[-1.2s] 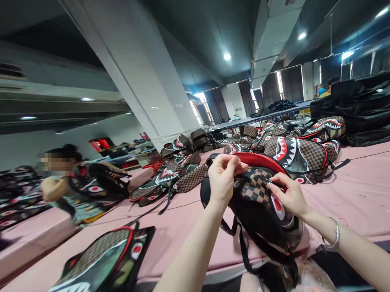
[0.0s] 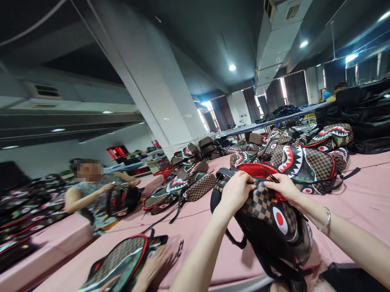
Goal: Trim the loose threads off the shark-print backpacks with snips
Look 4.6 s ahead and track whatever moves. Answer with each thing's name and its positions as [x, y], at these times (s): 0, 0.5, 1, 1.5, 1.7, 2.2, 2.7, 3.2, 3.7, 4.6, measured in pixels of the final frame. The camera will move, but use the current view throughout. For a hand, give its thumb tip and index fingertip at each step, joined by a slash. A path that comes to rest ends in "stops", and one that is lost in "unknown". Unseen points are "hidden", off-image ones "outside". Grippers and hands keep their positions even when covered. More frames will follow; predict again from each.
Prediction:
checkered shark-print backpack: [267, 215] [261, 209] [249, 210] [247, 208] [245, 207] [248, 209] [248, 208] [247, 209] [250, 210] [248, 205]
small thread snips with red tie: [266, 181] [263, 175] [247, 182] [243, 181] [244, 179] [250, 180] [252, 189] [249, 193] [262, 209] [253, 176]
left hand: [253, 186]/[253, 185] [247, 174]/[247, 177] [231, 180]/[233, 184] [230, 179]/[232, 182] [224, 172]/[225, 176] [239, 214]/[242, 193] [231, 188]/[233, 193] [231, 184]/[234, 191] [204, 183]/[212, 183] [243, 192]/[241, 180]
right hand: [264, 183]/[268, 187] [267, 176]/[267, 176] [249, 184]/[250, 183] [247, 182]/[248, 184] [247, 181]/[247, 180] [251, 186]/[253, 181] [256, 194]/[253, 191] [254, 197]/[251, 193] [266, 219]/[262, 198] [253, 180]/[253, 173]

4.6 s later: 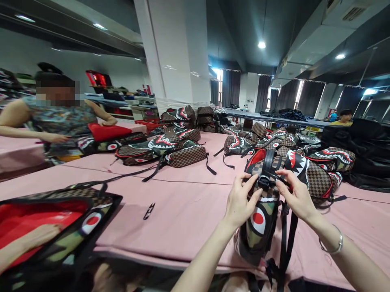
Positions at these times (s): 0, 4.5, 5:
checkered shark-print backpack: [261, 207] [184, 157] [184, 157]
checkered shark-print backpack: [308, 174] [295, 181] [281, 204]
right hand: [277, 182]/[276, 174] [293, 206]/[291, 205] unknown

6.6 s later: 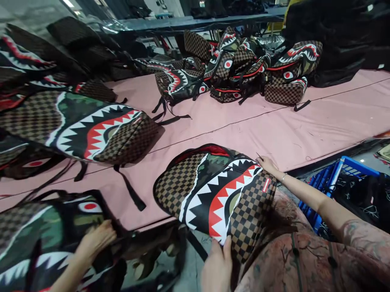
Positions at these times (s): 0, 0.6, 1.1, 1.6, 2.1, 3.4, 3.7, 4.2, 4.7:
checkered shark-print backpack: [216, 199] [215, 196] [217, 196] [220, 196] [218, 197] [218, 197] [217, 189] stops
small thread snips with red tie: hidden [288, 189] [280, 182] [287, 184] [274, 199] [267, 174] [264, 183] [267, 185] [261, 190]
right hand: [258, 159]/[258, 160] [290, 187]/[287, 186] [279, 185]/[280, 185] [284, 188]/[283, 184] [276, 204]/[273, 198] [271, 170]/[267, 182] [266, 184]/[262, 184] [271, 187]/[269, 186] [266, 188]/[265, 187]

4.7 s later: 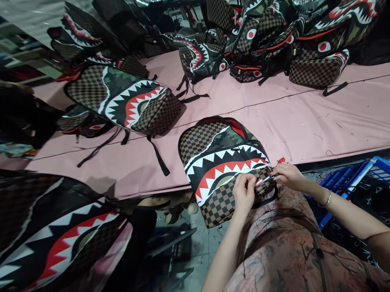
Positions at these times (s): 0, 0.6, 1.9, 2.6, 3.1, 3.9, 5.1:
checkered shark-print backpack: [224, 169] [223, 165] [216, 173] [216, 173] [215, 172] [215, 173] [226, 171]
small thread snips with red tie: [268, 178] [266, 180] [269, 173] [267, 172] [260, 178] [258, 180] hidden
left hand: [252, 179]/[254, 182] [221, 201]/[219, 194] [250, 196]/[249, 191] [241, 204]/[244, 205] [240, 207]/[242, 207] [239, 208]/[241, 208] [217, 133]/[219, 131]
right hand: [274, 177]/[273, 176] [268, 181]/[267, 179] [271, 176]/[274, 174] [266, 177]/[270, 174] [260, 180]/[262, 179] [258, 181]/[259, 180] [231, 134]/[232, 133]

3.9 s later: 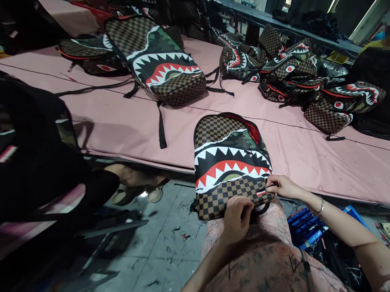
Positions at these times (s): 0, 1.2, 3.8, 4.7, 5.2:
checkered shark-print backpack: [233, 166] [232, 170] [273, 157] [275, 163] [275, 163]
small thread snips with red tie: [267, 188] hidden [254, 208] [254, 175] [252, 181]
left hand: [249, 207]/[252, 207] [238, 133]/[239, 132] [217, 183]/[219, 180] [244, 194]/[241, 185] [246, 195]/[243, 188]
right hand: [267, 189]/[267, 188] [250, 139]/[250, 139] [268, 208]/[250, 203] [259, 177]/[255, 175] [255, 182]/[252, 182]

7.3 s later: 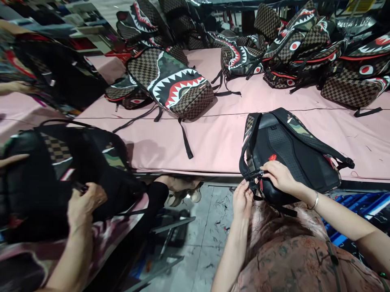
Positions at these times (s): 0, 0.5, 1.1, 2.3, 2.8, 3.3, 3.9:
small thread snips with red tie: [258, 172] [257, 174] [255, 175] [258, 178] [260, 175] [261, 172] [268, 184]
left hand: [250, 183]/[250, 178] [251, 183]/[251, 179] [251, 183]/[251, 180] [258, 189]/[254, 181] [260, 210]/[250, 193] [206, 207]/[199, 199] [259, 196]/[260, 192]
right hand: [264, 174]/[261, 172] [262, 175]/[259, 174] [260, 174]/[257, 176] [254, 174]/[252, 179] [252, 181]/[249, 173] [260, 175]/[258, 169] [270, 187]/[268, 186]

